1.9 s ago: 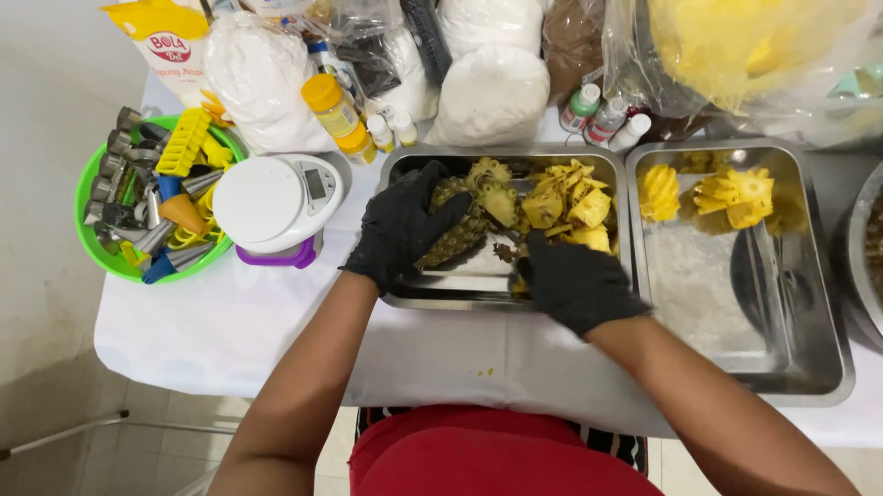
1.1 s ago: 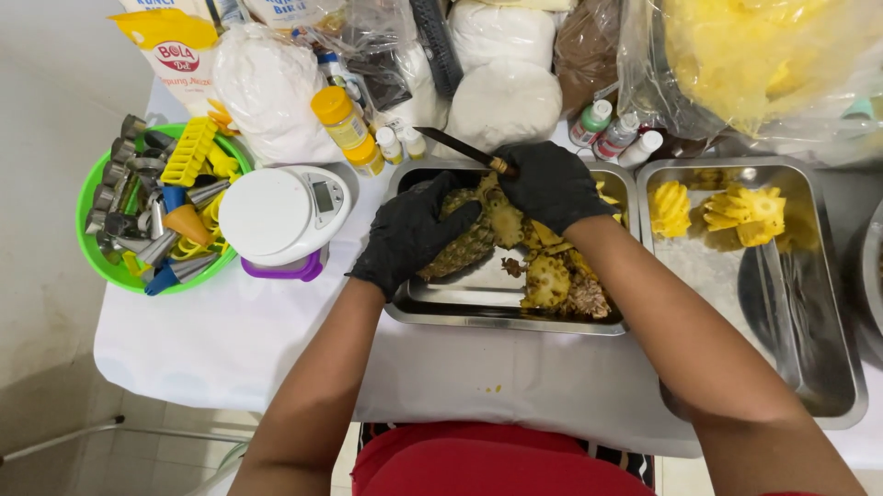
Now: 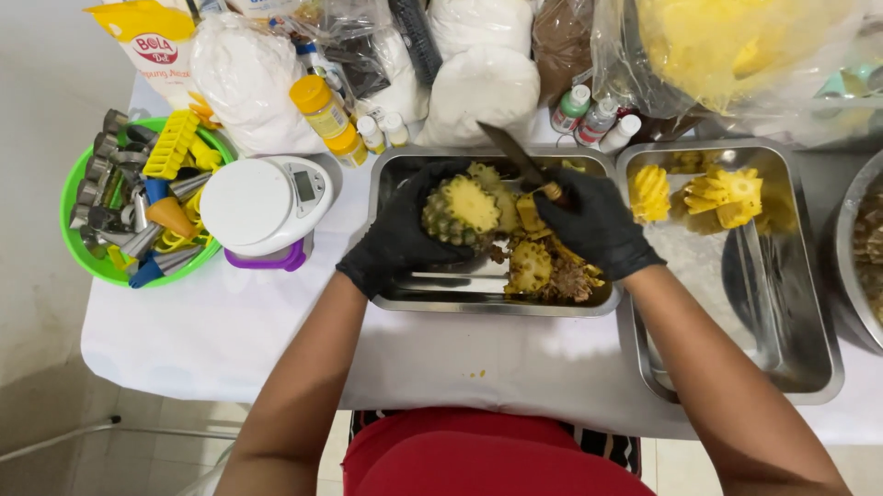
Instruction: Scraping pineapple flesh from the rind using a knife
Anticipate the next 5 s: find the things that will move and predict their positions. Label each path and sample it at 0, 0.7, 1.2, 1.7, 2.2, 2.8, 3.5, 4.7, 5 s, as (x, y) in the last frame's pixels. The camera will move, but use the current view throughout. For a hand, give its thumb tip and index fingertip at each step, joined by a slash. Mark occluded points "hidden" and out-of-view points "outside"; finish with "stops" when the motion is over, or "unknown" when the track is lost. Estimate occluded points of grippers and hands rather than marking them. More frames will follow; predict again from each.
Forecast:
small unpeeled pineapple: (459, 212) (438, 230) (443, 236) stops
dark-bladed knife: (528, 167) (479, 162) (453, 210) (455, 219) (462, 228) (457, 217) (441, 194) (482, 231) (485, 215)
left hand: (464, 267)/(465, 169) (429, 171)/(413, 151) (433, 187)/(405, 159) (426, 184)/(399, 161) (432, 181)/(409, 160) (429, 181)/(405, 163) (428, 185)/(407, 169) (425, 172)/(418, 168) (423, 178)/(417, 166)
right hand: (528, 197)/(541, 171) (490, 210)/(504, 175) (486, 260)/(489, 216) (482, 273)/(485, 231) (492, 286)/(494, 244) (479, 274)/(481, 233) (470, 261)/(471, 223) (494, 265)/(493, 230) (506, 255)/(507, 218)

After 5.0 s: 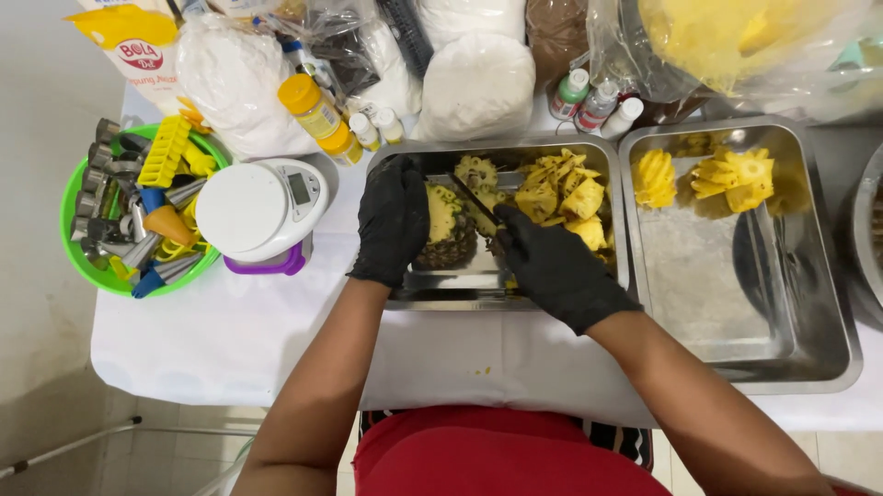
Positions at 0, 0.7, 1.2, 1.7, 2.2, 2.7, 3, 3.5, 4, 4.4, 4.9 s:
small unpeeled pineapple: (443, 227) (455, 232) (463, 223) (452, 225) (441, 233) stops
dark-bladed knife: (481, 205) (551, 173) (565, 183) (511, 194) (445, 203) (434, 201) (424, 188) (429, 191) (436, 192) (437, 189) (442, 188)
left hand: (417, 170)/(410, 158) (432, 170)/(443, 133) (478, 218)/(456, 163) (463, 233)/(443, 162) (427, 184)/(404, 164) (424, 186)/(393, 158) (426, 191)/(407, 166) (432, 203)/(409, 165) (424, 184)/(396, 154) (429, 195)/(390, 161) (423, 177)/(389, 151)
right hand: (504, 246)/(504, 207) (540, 264)/(548, 202) (541, 256)/(555, 196) (523, 250)/(536, 196) (473, 272)/(477, 227) (465, 280)/(466, 238) (457, 266)/(456, 226) (462, 266)/(459, 229) (462, 259)/(456, 225) (477, 259)/(463, 209) (471, 245)/(460, 202)

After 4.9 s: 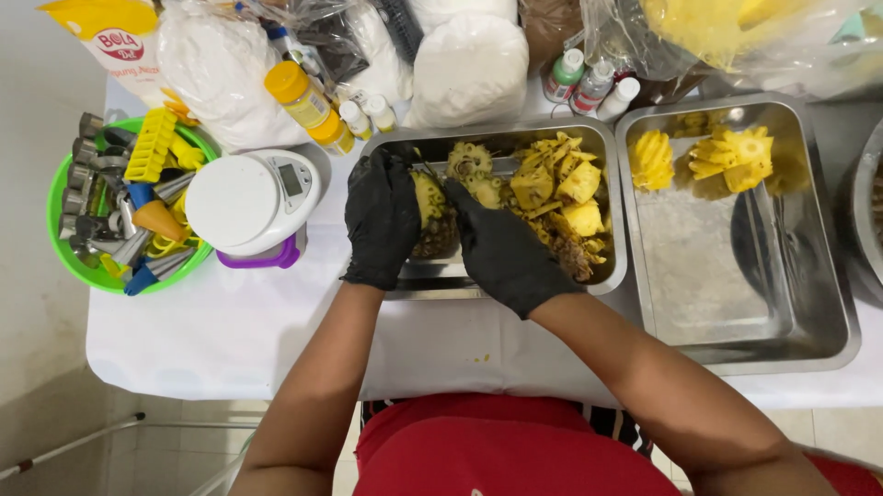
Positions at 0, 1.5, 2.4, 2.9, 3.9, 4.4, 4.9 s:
dark-bladed knife: (435, 175) (589, 203) (582, 183) (468, 206) (450, 200) (443, 186) (445, 188)
left hand: (415, 165)/(379, 139) (536, 240)/(534, 179) (472, 222)/(472, 138) (444, 191)/(420, 146) (409, 165)/(378, 146) (409, 160)/(377, 142) (405, 155)/(380, 146)
right hand: (466, 232)/(453, 188) (623, 250)/(640, 167) (605, 223)/(630, 227) (511, 255)/(512, 213) (463, 251)/(469, 232) (461, 228)/(465, 231) (460, 226)/(464, 227)

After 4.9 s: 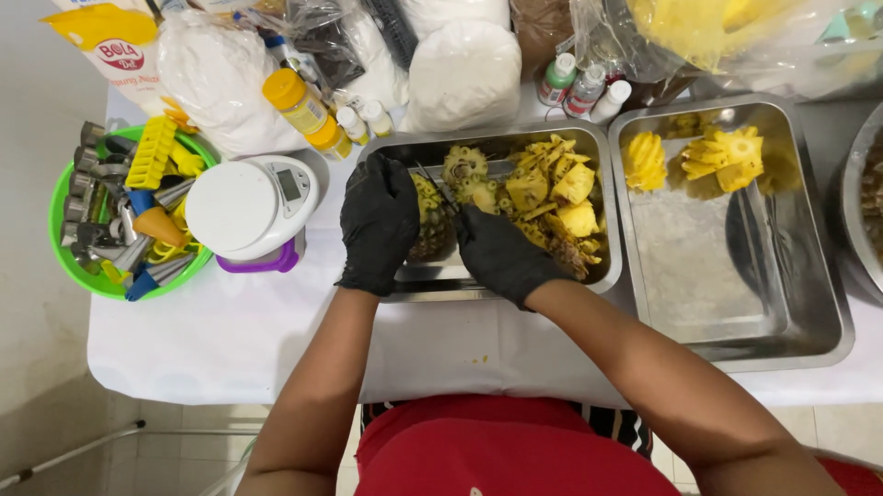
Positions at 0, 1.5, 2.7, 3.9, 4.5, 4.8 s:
dark-bladed knife: (440, 192) (534, 195) (434, 208) (446, 197) stops
left hand: (400, 160)/(376, 152) (441, 252)/(429, 165) (393, 163)/(363, 148) (397, 169)/(369, 146) stops
right hand: (456, 229)/(460, 230) (558, 242)/(574, 218) (446, 271)/(451, 225) (454, 235)/(460, 198) (461, 243)/(466, 219) (455, 241)/(465, 222)

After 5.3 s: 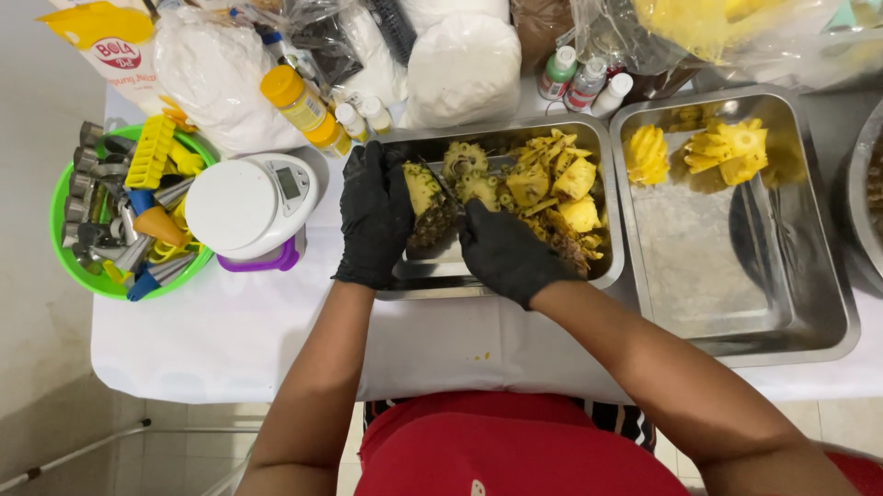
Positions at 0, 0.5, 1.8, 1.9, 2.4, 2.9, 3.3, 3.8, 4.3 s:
small unpeeled pineapple: (426, 209) (425, 211) (399, 205) (399, 205) (429, 208) (431, 214) stops
dark-bladed knife: (444, 187) (444, 190) (545, 196) (556, 190) (509, 220) (458, 216) (451, 218) (449, 206) (457, 200)
left hand: (397, 162)/(370, 138) (397, 159)/(374, 138) (490, 216)/(531, 156) (485, 207)/(506, 156) (461, 193)/(424, 138) (404, 163)/(373, 146) (403, 160)/(368, 140) stops
right hand: (460, 233)/(468, 223) (462, 240)/(467, 219) (577, 236)/(584, 221) (599, 236)/(601, 223) (517, 249)/(523, 210) (473, 273)/(479, 230) (466, 282)/(472, 236) (463, 269)/(472, 232) (463, 251)/(474, 222)

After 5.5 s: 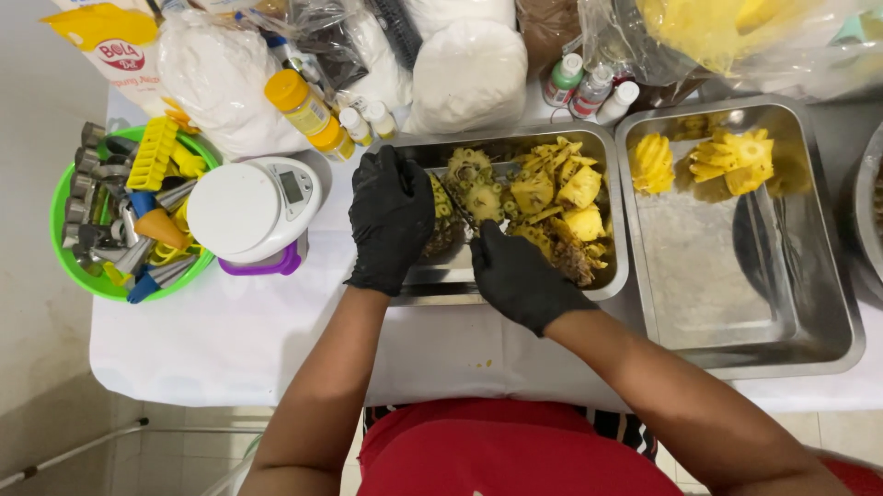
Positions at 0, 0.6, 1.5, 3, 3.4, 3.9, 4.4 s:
small unpeeled pineapple: (439, 219) (437, 217) (436, 215) (410, 219) (410, 219) (431, 209) (428, 217)
dark-bladed knife: (459, 209) (461, 207) (466, 217) (597, 210) (587, 182) (553, 168) (467, 229)
left hand: (417, 163)/(379, 145) (419, 160)/(379, 142) (413, 160)/(377, 140) (529, 217)/(595, 182) (487, 207)/(485, 164) (469, 210)/(412, 150) (431, 191)/(395, 145)
right hand: (467, 245)/(478, 245) (461, 247)/(473, 232) (471, 259)/(480, 225) (626, 233)/(626, 238) (615, 217)/(639, 228) (574, 226)/(592, 200) (474, 261)/(483, 227)

